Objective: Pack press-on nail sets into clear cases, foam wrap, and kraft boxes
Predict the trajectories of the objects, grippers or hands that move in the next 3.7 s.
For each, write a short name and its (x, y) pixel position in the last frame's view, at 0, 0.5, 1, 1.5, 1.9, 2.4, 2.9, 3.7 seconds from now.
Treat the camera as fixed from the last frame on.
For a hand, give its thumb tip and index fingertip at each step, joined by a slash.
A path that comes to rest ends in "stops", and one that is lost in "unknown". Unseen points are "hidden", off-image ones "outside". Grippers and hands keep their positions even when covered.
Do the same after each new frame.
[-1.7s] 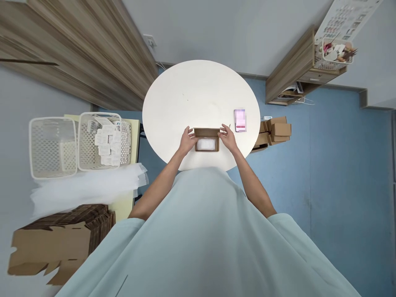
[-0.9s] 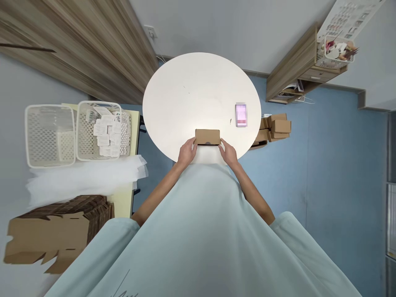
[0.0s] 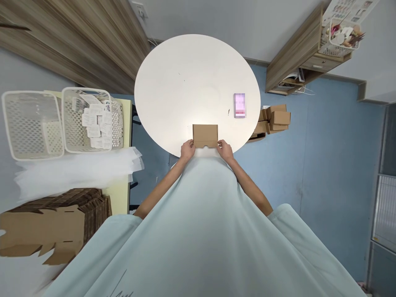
small kraft mailer box: (205, 136) (205, 135) (206, 136) (205, 139) (205, 140) (204, 139) (206, 145) (210, 152)
left hand: (194, 146)/(196, 140) (195, 146)/(196, 141) (199, 142)/(197, 140) (193, 139)/(193, 139) (194, 139)/(193, 136) (193, 139)/(193, 137) (195, 151)/(193, 146) (199, 161)/(198, 155)
right hand: (218, 146)/(216, 143) (218, 144)/(217, 142) (218, 141)/(215, 137) (216, 137)/(216, 135) (216, 138)/(215, 134) (216, 137)/(214, 134) (216, 149)/(216, 144) (222, 158)/(221, 151)

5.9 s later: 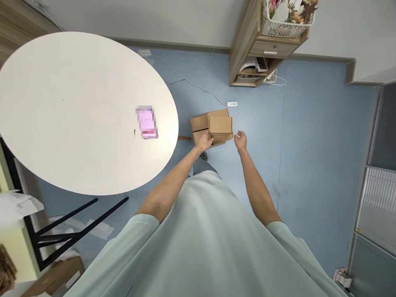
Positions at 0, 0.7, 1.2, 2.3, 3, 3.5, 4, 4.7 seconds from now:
left hand: (214, 139)/(213, 132) (178, 161)/(180, 155) (103, 203)/(110, 189) outside outside outside outside outside
right hand: (233, 132)/(235, 130) (207, 141)/(210, 139) (124, 179)/(135, 172) outside outside outside outside outside

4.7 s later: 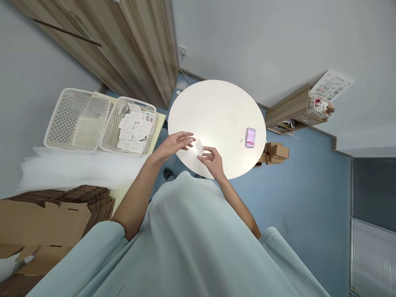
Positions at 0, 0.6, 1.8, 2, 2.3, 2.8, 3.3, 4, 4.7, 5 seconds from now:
white card of pink press-on nails: (199, 147) (205, 149) (191, 153) (191, 152) (189, 153) (185, 156) (187, 155) (200, 153) (199, 156) (202, 156)
left hand: (196, 141)/(195, 137) (205, 148)/(200, 144) (194, 152)/(191, 140) (190, 149)/(187, 138) (184, 149)/(183, 139) (181, 153)/(191, 143) (190, 151)/(189, 142) (196, 160)/(190, 157) (199, 166)/(194, 162) (199, 161)/(193, 156)
right hand: (199, 155)/(202, 149) (211, 153)/(207, 156) (188, 159)/(192, 162) (192, 157)/(195, 161) (194, 157)/(196, 162) (187, 160)/(190, 166) (186, 161)/(189, 164) (207, 149)/(207, 152) (202, 149)/(200, 152) (208, 151)/(205, 150)

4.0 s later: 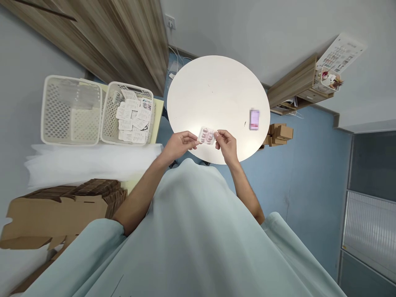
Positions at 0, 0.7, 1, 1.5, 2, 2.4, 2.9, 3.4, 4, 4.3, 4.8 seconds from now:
white card of pink press-on nails: (207, 136) (206, 140) (210, 139) (213, 133) (201, 130) (187, 135) (182, 135) hidden hidden hidden hidden
clear hinged plastic case: hidden hidden hidden hidden hidden hidden hidden hidden (61, 96) (59, 104) (108, 112)
left hand: (204, 144)/(197, 141) (208, 150)/(201, 146) (207, 145)/(200, 140) (212, 139)/(205, 137) (197, 130)/(195, 130) (177, 133)/(175, 131) (131, 139)/(131, 136) (85, 115)/(78, 106) (70, 104)/(74, 100) (71, 111)/(70, 106) (107, 107)/(94, 98)
right hand: (215, 131)/(214, 135) (210, 131)/(207, 136) (216, 134)/(212, 133) (220, 141)/(218, 120) (198, 138)/(196, 120) (188, 141)/(185, 128) (184, 140)/(182, 127) (160, 139)/(156, 122) (157, 142)/(154, 127) (155, 143)/(151, 127) (157, 141)/(151, 122)

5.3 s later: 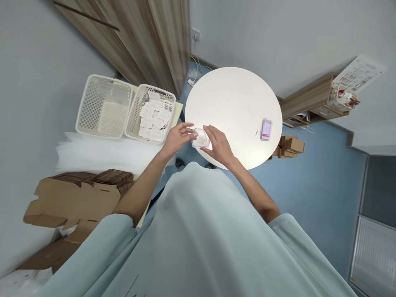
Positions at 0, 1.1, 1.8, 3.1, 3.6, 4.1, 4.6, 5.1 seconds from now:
white card of pink press-on nails: hidden hidden hidden (202, 140) (206, 142) (223, 136) (214, 146) (213, 149)
clear hinged plastic case: (200, 138) (214, 149) (209, 146) (177, 153) (176, 151) (204, 143) (214, 141) (214, 143)
left hand: (200, 135)/(194, 126) (218, 152)/(211, 136) (204, 151)/(204, 136) (174, 156)/(170, 148) (173, 154)/(169, 146) (201, 145)/(200, 137) (210, 141)/(210, 134) (210, 143)/(210, 135)
right hand: (198, 147)/(199, 125) (215, 160)/(213, 144) (219, 145)/(214, 146) (203, 144)/(206, 138) (209, 143)/(209, 140) (225, 136)/(229, 135) (218, 146)/(219, 143) (215, 149)/(215, 144)

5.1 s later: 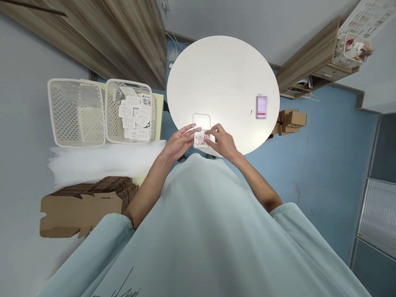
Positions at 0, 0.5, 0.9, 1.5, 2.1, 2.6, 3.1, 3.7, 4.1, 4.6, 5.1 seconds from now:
white card of pink press-on nails: (202, 139) (201, 145) (198, 146) (197, 139) (196, 136) (197, 134) (198, 142) (198, 142) (197, 137) (199, 135) (200, 128)
left hand: (196, 134)/(196, 125) (194, 139)/(196, 129) (192, 139)/(193, 129) (187, 128)/(191, 125) (189, 131)/(190, 122) (189, 131)/(191, 122) (192, 139)/(194, 126) (192, 137)/(194, 130) (191, 132)/(194, 124) (191, 128)/(195, 122) (195, 132)/(192, 123)
right hand: (204, 139)/(204, 134) (208, 117)/(208, 124) (208, 116)/(207, 122) (202, 145)/(202, 140) (204, 146)/(202, 140) (205, 136)/(203, 131) (208, 115)/(211, 117) (206, 124)/(208, 125) (200, 141)/(201, 128) (197, 147)/(197, 127) (202, 137)/(204, 138)

